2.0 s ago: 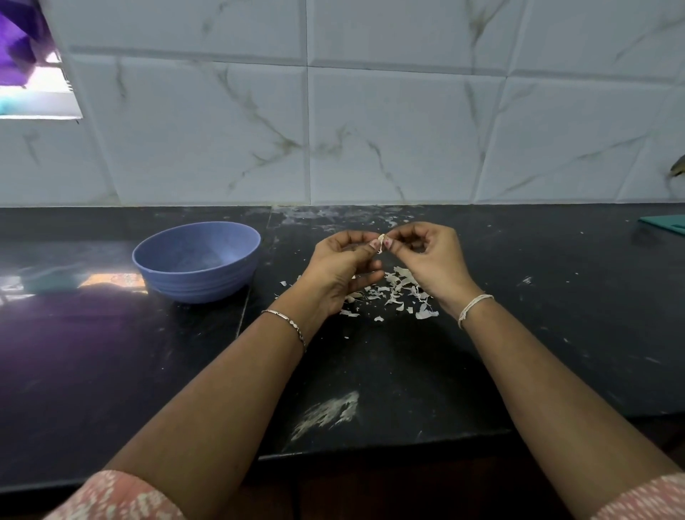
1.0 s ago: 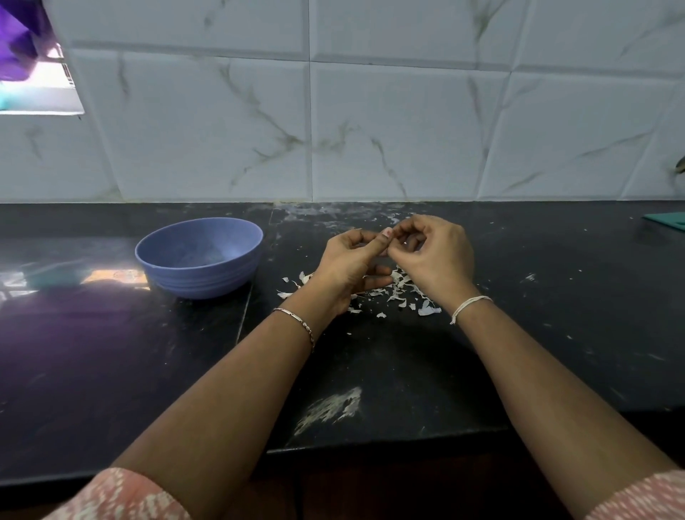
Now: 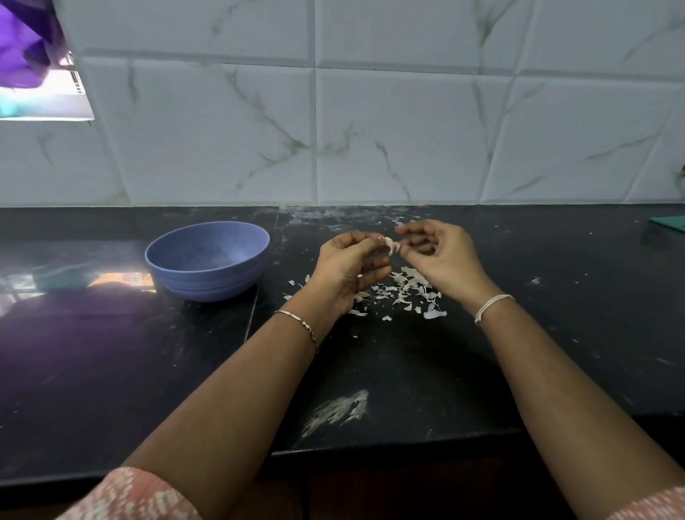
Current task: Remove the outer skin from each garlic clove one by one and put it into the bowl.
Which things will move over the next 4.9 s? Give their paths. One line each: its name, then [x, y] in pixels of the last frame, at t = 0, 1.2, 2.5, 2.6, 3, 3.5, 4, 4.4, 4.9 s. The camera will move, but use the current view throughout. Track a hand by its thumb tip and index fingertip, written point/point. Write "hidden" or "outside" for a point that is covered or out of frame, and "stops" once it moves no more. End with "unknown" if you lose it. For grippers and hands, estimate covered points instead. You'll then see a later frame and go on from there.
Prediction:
left hand: [386, 242]/[382, 241] [399, 249]/[393, 244] [389, 246]/[394, 242] [390, 244]/[393, 239] [385, 244]/[387, 238] [392, 249]/[396, 247] [394, 259]/[399, 250] [395, 257]/[399, 250] [389, 242]/[389, 242]
right hand: [396, 244]/[395, 233] [405, 236]/[397, 238] [400, 240]/[395, 241] [402, 243]/[395, 244] [406, 267]/[414, 262] [394, 252]/[395, 252] [396, 253]/[399, 258] [396, 250]/[402, 258] [390, 246]/[394, 244]

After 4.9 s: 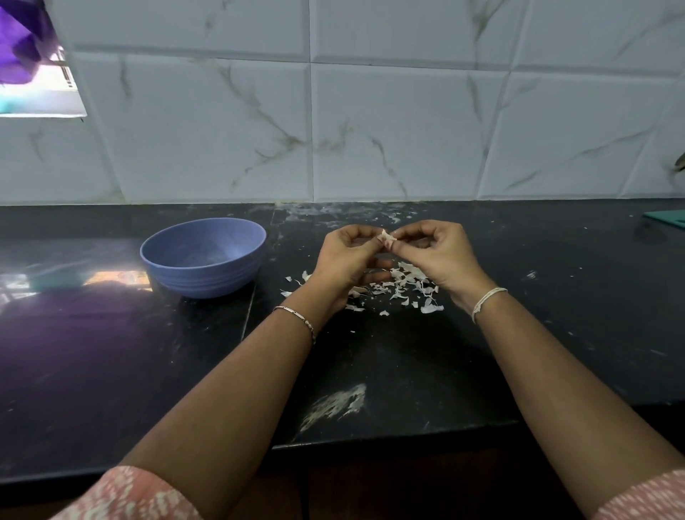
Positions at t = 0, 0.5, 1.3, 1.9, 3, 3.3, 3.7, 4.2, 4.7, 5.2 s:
left hand: [386, 238]/[386, 237] [387, 230]/[386, 235] [387, 246]/[384, 239] [381, 243]/[387, 238] [380, 248]/[388, 243] [378, 242]/[385, 234] [379, 235]/[382, 227] [385, 242]/[382, 231] [388, 253]/[387, 238] [381, 247]/[385, 244]
right hand: [387, 241]/[391, 239] [395, 239]/[395, 231] [389, 245]/[392, 235] [387, 245]/[387, 242] [380, 259]/[385, 257] [383, 245]/[389, 246] [397, 237]/[398, 243] [401, 242]/[393, 235] [390, 248]/[391, 244] [390, 245]/[392, 243]

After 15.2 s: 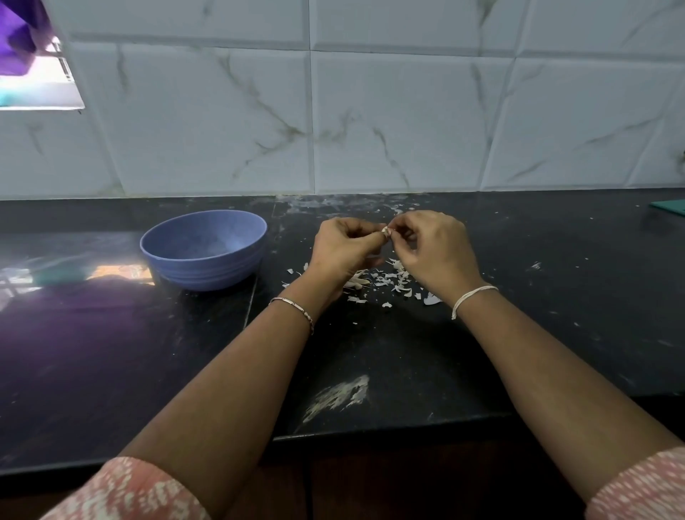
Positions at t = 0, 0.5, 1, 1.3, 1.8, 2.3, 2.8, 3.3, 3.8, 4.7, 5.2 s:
left hand: [389, 235]/[388, 235] [386, 237]/[388, 238] [389, 234]/[388, 232] [392, 235]/[387, 236] [389, 234]/[388, 230] [383, 229]/[381, 222] [385, 233]/[384, 227] [384, 238]/[384, 229] [382, 247]/[386, 228] [381, 235]/[394, 217] [381, 234]/[394, 215]
right hand: [392, 232]/[391, 230] [396, 230]/[399, 227] [398, 239]/[409, 231] [393, 235]/[390, 229] [395, 231]/[396, 225] [388, 231]/[393, 226] [388, 238]/[388, 235] stops

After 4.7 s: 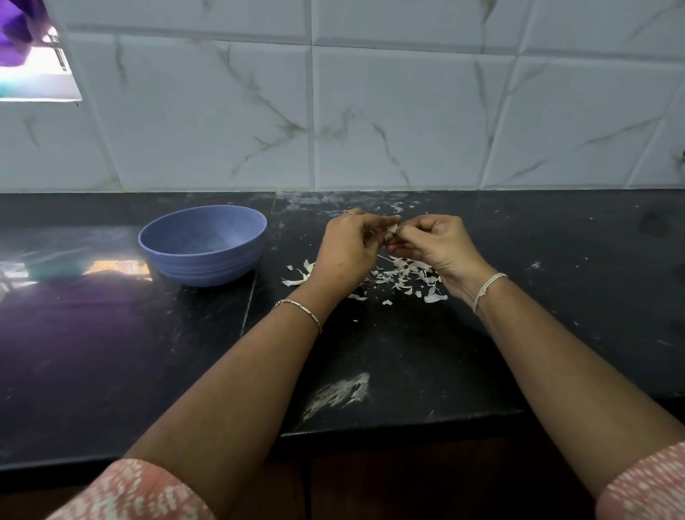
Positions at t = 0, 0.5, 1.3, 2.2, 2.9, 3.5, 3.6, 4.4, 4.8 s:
left hand: [382, 233]/[396, 214] [382, 232]/[395, 212] [381, 227]/[387, 217] [384, 227]/[387, 217] [382, 227]/[386, 221] [387, 228]/[387, 226] [385, 229]/[385, 226] [384, 231]/[387, 227] [377, 223]/[376, 221]
right hand: [395, 233]/[390, 236] [393, 228]/[390, 234] [392, 228]/[391, 226] [392, 231]/[393, 230] [413, 212]/[414, 234] [388, 227]/[391, 224] [385, 230]/[389, 226] [390, 236]/[392, 232] [402, 222]/[404, 244]

